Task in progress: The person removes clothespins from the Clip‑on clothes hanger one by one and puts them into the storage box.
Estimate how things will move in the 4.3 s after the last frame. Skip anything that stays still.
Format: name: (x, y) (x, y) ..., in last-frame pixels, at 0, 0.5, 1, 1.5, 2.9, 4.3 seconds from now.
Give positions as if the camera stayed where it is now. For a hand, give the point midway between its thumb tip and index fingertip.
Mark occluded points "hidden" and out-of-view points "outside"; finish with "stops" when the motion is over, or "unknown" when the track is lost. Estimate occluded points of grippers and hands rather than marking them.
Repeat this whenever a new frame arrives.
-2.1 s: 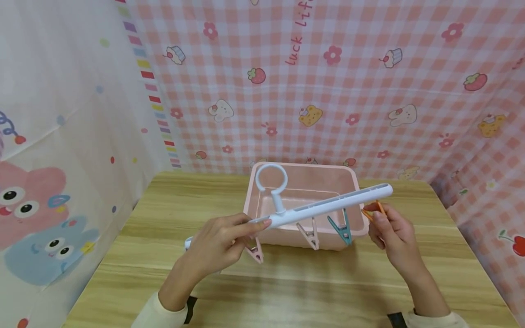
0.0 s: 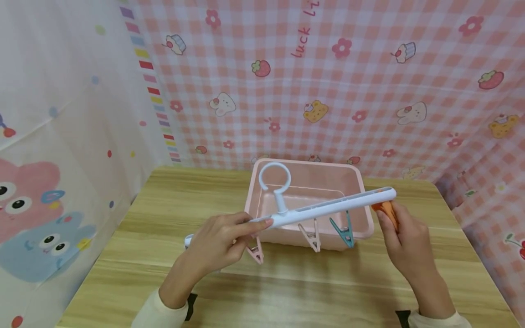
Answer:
orange clothespin: (387, 213) (397, 208) (389, 198) (353, 186) (329, 224) (329, 224)
teal clothespin: (345, 231) (345, 230) (340, 233) (340, 237) (348, 224) (358, 225)
right hand: (375, 206) (388, 206) (373, 195) (344, 186) (340, 218) (350, 223)

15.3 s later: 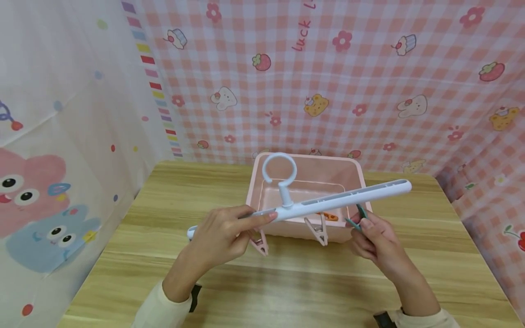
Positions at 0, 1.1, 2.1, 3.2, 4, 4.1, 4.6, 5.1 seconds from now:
light blue clothes hanger: (293, 210) (287, 200) (286, 206) (290, 200) (293, 203) stops
teal clothespin: (358, 219) (378, 206) (320, 205) stops
pale pink clothespin: (319, 231) (314, 220) (312, 225) (325, 209) (324, 217) (323, 216) (328, 210) (327, 218)
right hand: (349, 221) (369, 208) (338, 196) (316, 208) (318, 218) (317, 217) (321, 210) (322, 220)

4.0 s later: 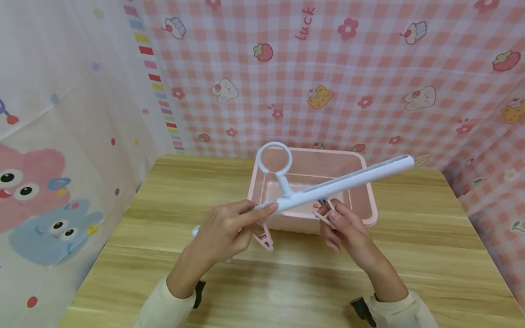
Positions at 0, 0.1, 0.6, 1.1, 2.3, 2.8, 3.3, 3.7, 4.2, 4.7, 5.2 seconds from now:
pale pink clothespin: (326, 214) (326, 212) (331, 207) (330, 215) (332, 212) (330, 213) (335, 209) (332, 216) (337, 211) (340, 212) (334, 215)

